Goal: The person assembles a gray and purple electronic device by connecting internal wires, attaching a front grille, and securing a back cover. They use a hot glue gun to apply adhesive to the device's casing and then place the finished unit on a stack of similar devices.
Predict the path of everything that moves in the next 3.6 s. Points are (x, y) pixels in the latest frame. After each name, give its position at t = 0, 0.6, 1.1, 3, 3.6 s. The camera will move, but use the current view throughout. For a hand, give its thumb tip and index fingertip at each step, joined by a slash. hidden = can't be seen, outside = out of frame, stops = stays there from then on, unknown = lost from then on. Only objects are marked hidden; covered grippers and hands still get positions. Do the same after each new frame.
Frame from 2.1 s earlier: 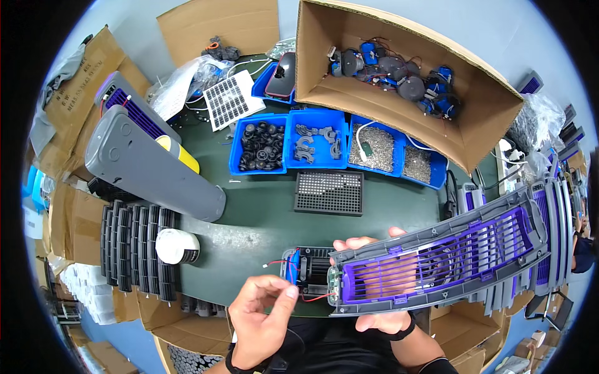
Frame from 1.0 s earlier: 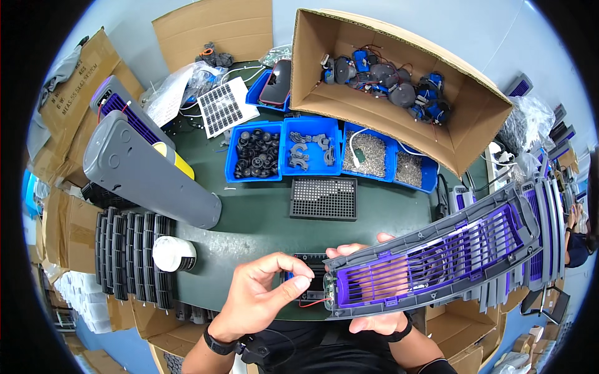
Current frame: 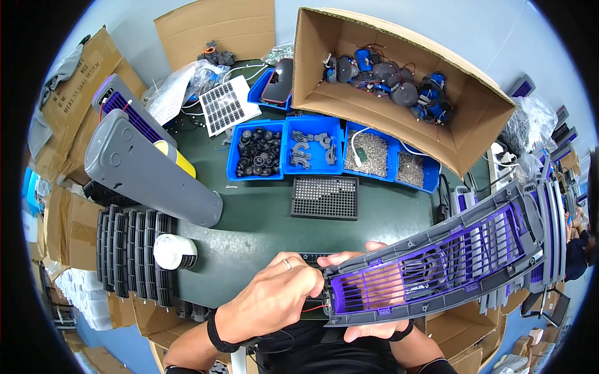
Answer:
gray and purple front grille: (438, 266) (440, 263) (440, 258) (450, 254) (441, 253)
gray fan housing with black rotor: (316, 260) (316, 260) (316, 260) (328, 290) (333, 252)
left hand: (300, 286)/(309, 291) (307, 288)/(313, 295) (316, 275)/(317, 276) (296, 323)/(298, 307) (315, 290)/(320, 282)
right hand: (348, 349)/(369, 241) (350, 346)/(368, 243) (355, 339)/(375, 234) (343, 315)/(384, 228) (343, 320)/(375, 231)

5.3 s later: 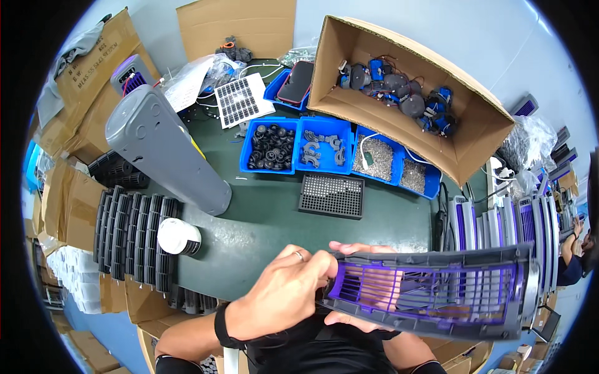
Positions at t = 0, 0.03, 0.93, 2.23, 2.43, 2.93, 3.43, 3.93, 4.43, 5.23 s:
gray and purple front grille: (429, 290) (428, 286) (353, 251) (347, 262) (354, 264) (352, 265) (356, 263) (355, 261) (353, 261) (357, 265)
white charging cable: (371, 137) (371, 137) (371, 137) (371, 137) (371, 137) (379, 143) (425, 211) (424, 216) (427, 214) (433, 165)
left hand: (319, 285)/(328, 275) (318, 285)/(328, 272) (318, 283)/(335, 264) (364, 274)/(355, 256) (364, 273)/(354, 255) (363, 273)/(353, 256) (366, 270)/(356, 251) (367, 269)/(358, 252) (369, 268)/(358, 251) (369, 272)/(357, 256)
right hand: (326, 329)/(370, 246) (327, 327)/(372, 244) (340, 243)/(341, 204) (384, 250)/(378, 228) (366, 179)/(361, 174) (374, 174)/(371, 161) (416, 263)/(425, 255) (414, 269)/(420, 266) (418, 269)/(420, 265) (425, 201)/(436, 183)

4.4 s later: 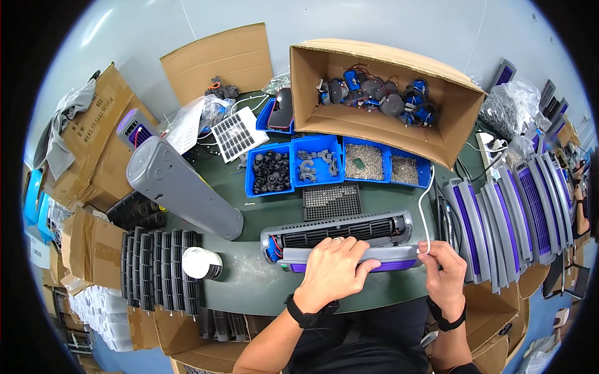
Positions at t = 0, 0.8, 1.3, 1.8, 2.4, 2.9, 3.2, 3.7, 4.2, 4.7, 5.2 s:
gray and purple front grille: (360, 259) (365, 262) (361, 263) (357, 281) (358, 283) (358, 284) (357, 283) (359, 282) (365, 286) (407, 276) (551, 229)
gray fan housing with black rotor: (337, 233) (337, 233) (337, 233) (337, 233) (337, 233) (337, 233) (337, 233) (337, 233) (337, 233) (349, 243) (426, 270)
white charging cable: (420, 202) (420, 155) (378, 156) stops
left hand: (376, 262)/(363, 250) (377, 267)/(363, 254) (374, 271)/(359, 258) (371, 289)/(356, 278) (374, 291)/(356, 280) (374, 292)/(358, 280) (374, 291)/(358, 279) (376, 289)/(359, 278) (381, 296)/(361, 281) (383, 283)/(377, 270) (413, 312)/(460, 246)
right hand: (424, 255)/(424, 250) (414, 190)/(421, 171) (404, 259)/(404, 251) (402, 276)/(398, 274) (403, 279)/(398, 274) (403, 279)/(397, 275) (405, 278)/(398, 275) (407, 278)/(401, 272) (418, 282)/(414, 277) (346, 324)/(349, 288) (552, 267)/(538, 249)

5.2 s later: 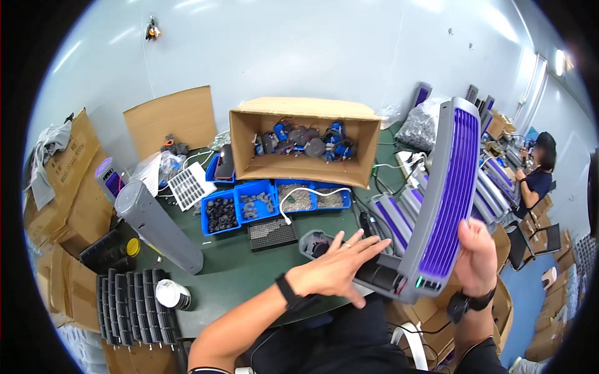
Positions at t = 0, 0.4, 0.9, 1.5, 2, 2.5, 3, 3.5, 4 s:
gray and purple front grille: (449, 196) (382, 114) (371, 122) (261, 138) (285, 159) (287, 208) (282, 233) (297, 220) (293, 243)
gray fan housing with black rotor: (360, 266) (321, 243) (299, 256) (278, 276) (284, 281) (278, 281) (265, 289) (265, 286) (308, 289)
left hand: (361, 303)/(384, 240) (314, 238)/(279, 193) (259, 245)/(255, 222) (275, 240)/(213, 166) (263, 276)/(224, 204) (258, 311)/(220, 243) (240, 319)/(200, 249) (237, 311)/(203, 245) (275, 317)/(237, 271)
right hand: (463, 222)/(444, 216) (397, 122)/(377, 127) (393, 133)/(363, 139) (248, 176)/(233, 179) (261, 222)/(230, 195) (293, 255)/(257, 187) (279, 278)/(265, 227) (293, 261)/(272, 209) (291, 275)/(279, 243)

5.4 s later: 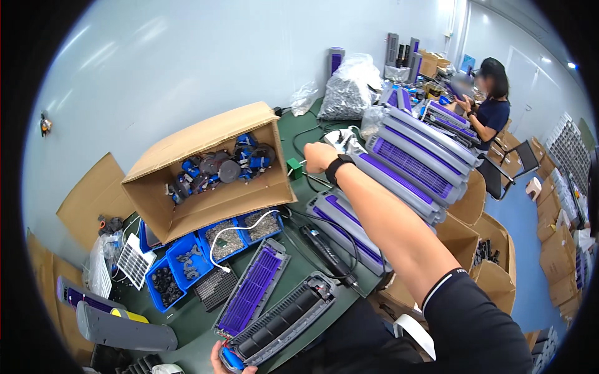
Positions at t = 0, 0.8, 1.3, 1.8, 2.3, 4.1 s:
gray fan housing with black rotor: (281, 321) (284, 322) (286, 324) (288, 326) (292, 327) (285, 325)
left hand: (252, 364)/(220, 342) (260, 363)/(224, 342) (263, 362)/(227, 342) (265, 367)/(229, 346) (264, 370)/(228, 349) (268, 363)/(231, 343)
right hand: (312, 166)/(312, 163) (313, 176)/(315, 171) (327, 161)/(330, 157) (315, 160)/(329, 162) (340, 177)/(343, 175) (320, 188)/(320, 189)

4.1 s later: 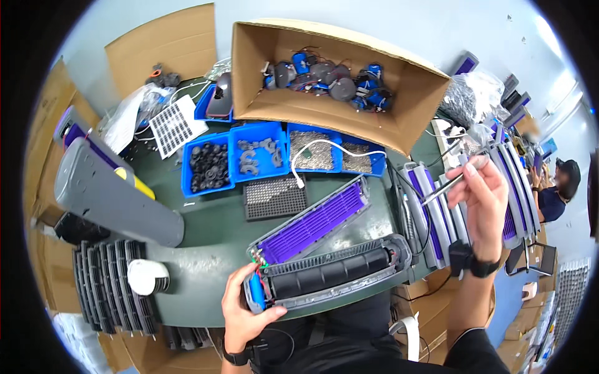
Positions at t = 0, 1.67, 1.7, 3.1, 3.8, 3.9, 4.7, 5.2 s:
gray and purple front grille: (312, 224) (312, 224) (312, 224) (312, 224) (312, 224) (312, 224) (312, 224) (317, 251)
gray fan housing with black rotor: (329, 274) (313, 275) (313, 275) (331, 276) (324, 278) stops
metal tweezers: (446, 186) (286, 306) (286, 306) (275, 145) (235, 205) (225, 215) (209, 203) (209, 203)
left hand: (287, 309)/(252, 267) (298, 319)/(261, 261) (297, 318)/(260, 261) (296, 317)/(258, 260) (295, 313)/(258, 260) (296, 312)/(258, 259) (293, 317)/(256, 261) (295, 323)/(248, 267)
right hand: (470, 165)/(465, 165) (295, 304)/(277, 302) (295, 305)/(277, 303) (284, 149)/(272, 143) (233, 192)/(236, 195) (227, 200)/(231, 203) (310, 232)/(292, 213) (310, 267)/(315, 238)

